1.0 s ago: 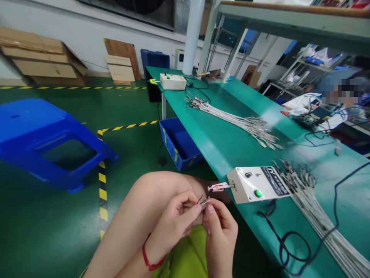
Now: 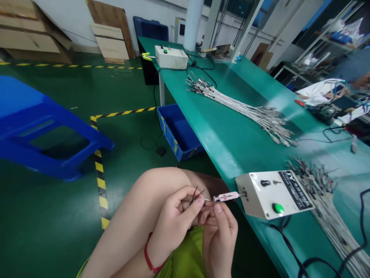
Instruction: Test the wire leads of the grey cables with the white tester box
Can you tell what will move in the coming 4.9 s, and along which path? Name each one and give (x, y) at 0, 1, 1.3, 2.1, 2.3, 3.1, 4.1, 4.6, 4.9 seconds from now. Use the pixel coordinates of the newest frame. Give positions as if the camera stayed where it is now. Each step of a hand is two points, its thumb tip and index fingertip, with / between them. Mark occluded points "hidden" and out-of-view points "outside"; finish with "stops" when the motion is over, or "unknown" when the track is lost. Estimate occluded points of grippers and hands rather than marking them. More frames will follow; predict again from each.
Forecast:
grey cable with wire leads: (190, 205) (193, 202) (195, 201) (196, 202) (195, 203) (195, 207) (192, 230) (193, 223) (191, 221)
left hand: (206, 201)/(204, 201) (209, 197)/(210, 198) (212, 196)/(209, 203) (213, 198)/(212, 201) (212, 198)/(211, 199) (208, 198)/(208, 205) (210, 226)/(206, 228) (210, 221)/(212, 228) (208, 216)/(209, 223)
right hand: (218, 205)/(209, 210) (234, 197)/(228, 190) (235, 198)/(228, 191) (236, 200)/(227, 189) (232, 217)/(225, 210) (257, 214)/(283, 209) (218, 225)/(213, 231) (223, 222)/(228, 217) (215, 221)/(218, 219)

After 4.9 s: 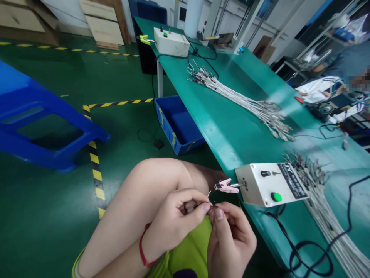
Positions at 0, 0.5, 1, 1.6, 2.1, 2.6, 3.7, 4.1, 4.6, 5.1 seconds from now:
grey cable with wire leads: (193, 208) (184, 199) (189, 189) (194, 189) (195, 190) (196, 191) (187, 208) (190, 214) (190, 207) (189, 198)
left hand: (209, 204)/(210, 210) (205, 195)/(206, 197) (207, 184)/(211, 182) (209, 188)/(213, 187) (209, 188)/(215, 188) (210, 189)/(216, 189) (203, 202)/(204, 208) (214, 213)/(219, 219) (209, 203)/(213, 209) (206, 191)/(208, 193)
right hand: (216, 209)/(219, 207) (227, 201)/(219, 202) (240, 192)/(228, 180) (236, 187)/(226, 182) (236, 189)/(227, 183) (231, 197)/(225, 192) (211, 212)/(213, 203) (215, 204)/(214, 200) (214, 209)/(214, 209) (235, 190)/(220, 204)

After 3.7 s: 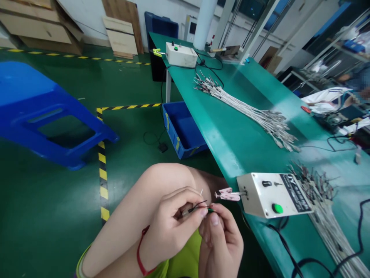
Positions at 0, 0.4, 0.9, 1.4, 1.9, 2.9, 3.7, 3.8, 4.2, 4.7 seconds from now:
grey cable with wire leads: (187, 212) (190, 219) (190, 212) (190, 203) (194, 195) (196, 196) (194, 198) (191, 197) (207, 213) (213, 217)
left hand: (202, 207)/(203, 213) (212, 219)/(218, 225) (209, 209)/(212, 215) (206, 197)/(209, 198) (211, 190)/(213, 190) (210, 193)/(214, 196) (208, 193)/(210, 196) (205, 191)/(208, 194) (203, 210)/(218, 210) (208, 214)/(227, 212)
right hand: (211, 218)/(212, 209) (214, 211)/(213, 207) (214, 215)/(213, 215) (235, 198)/(220, 211) (236, 195)/(227, 188) (234, 198)/(223, 191) (241, 195)/(229, 188) (240, 197)/(226, 188) (216, 213)/(211, 209) (220, 211)/(215, 211)

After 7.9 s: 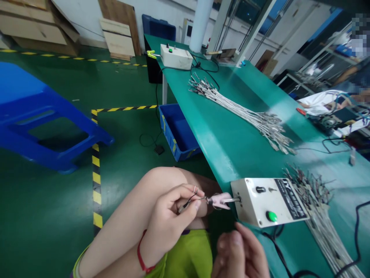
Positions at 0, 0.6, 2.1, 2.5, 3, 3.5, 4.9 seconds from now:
grey cable with wire leads: (182, 208) (189, 223) (184, 204) (187, 204) (185, 210) (187, 211) (182, 205)
left hand: (199, 200)/(200, 205) (209, 225)/(213, 233) (201, 199)/(201, 200) (204, 200)/(204, 203) (203, 211)/(203, 214) (203, 215)/(197, 219) (201, 204)/(202, 205)
right hand: (231, 230)/(239, 220) (213, 217)/(208, 222) (228, 202)/(220, 199) (229, 202)/(222, 196) (205, 215)/(201, 209) (208, 221)/(207, 219) (230, 205)/(222, 190)

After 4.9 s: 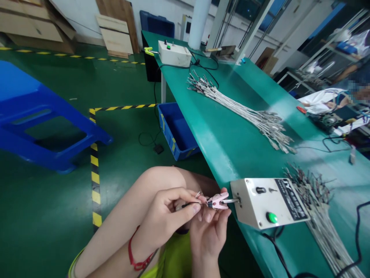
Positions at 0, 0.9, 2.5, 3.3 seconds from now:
left hand: (200, 206)/(201, 207) (201, 204)/(203, 205) (202, 202)/(206, 206) (202, 204)/(209, 208)
right hand: (230, 206)/(222, 191) (233, 202)/(221, 197) (233, 202)/(219, 198) (250, 221)/(282, 221)

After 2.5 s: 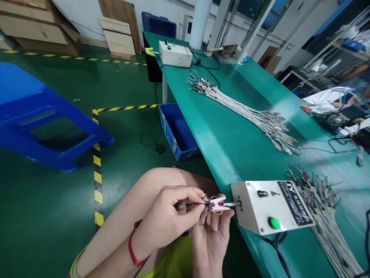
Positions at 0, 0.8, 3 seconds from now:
right hand: (234, 206)/(219, 201) (251, 226)/(285, 227) unknown

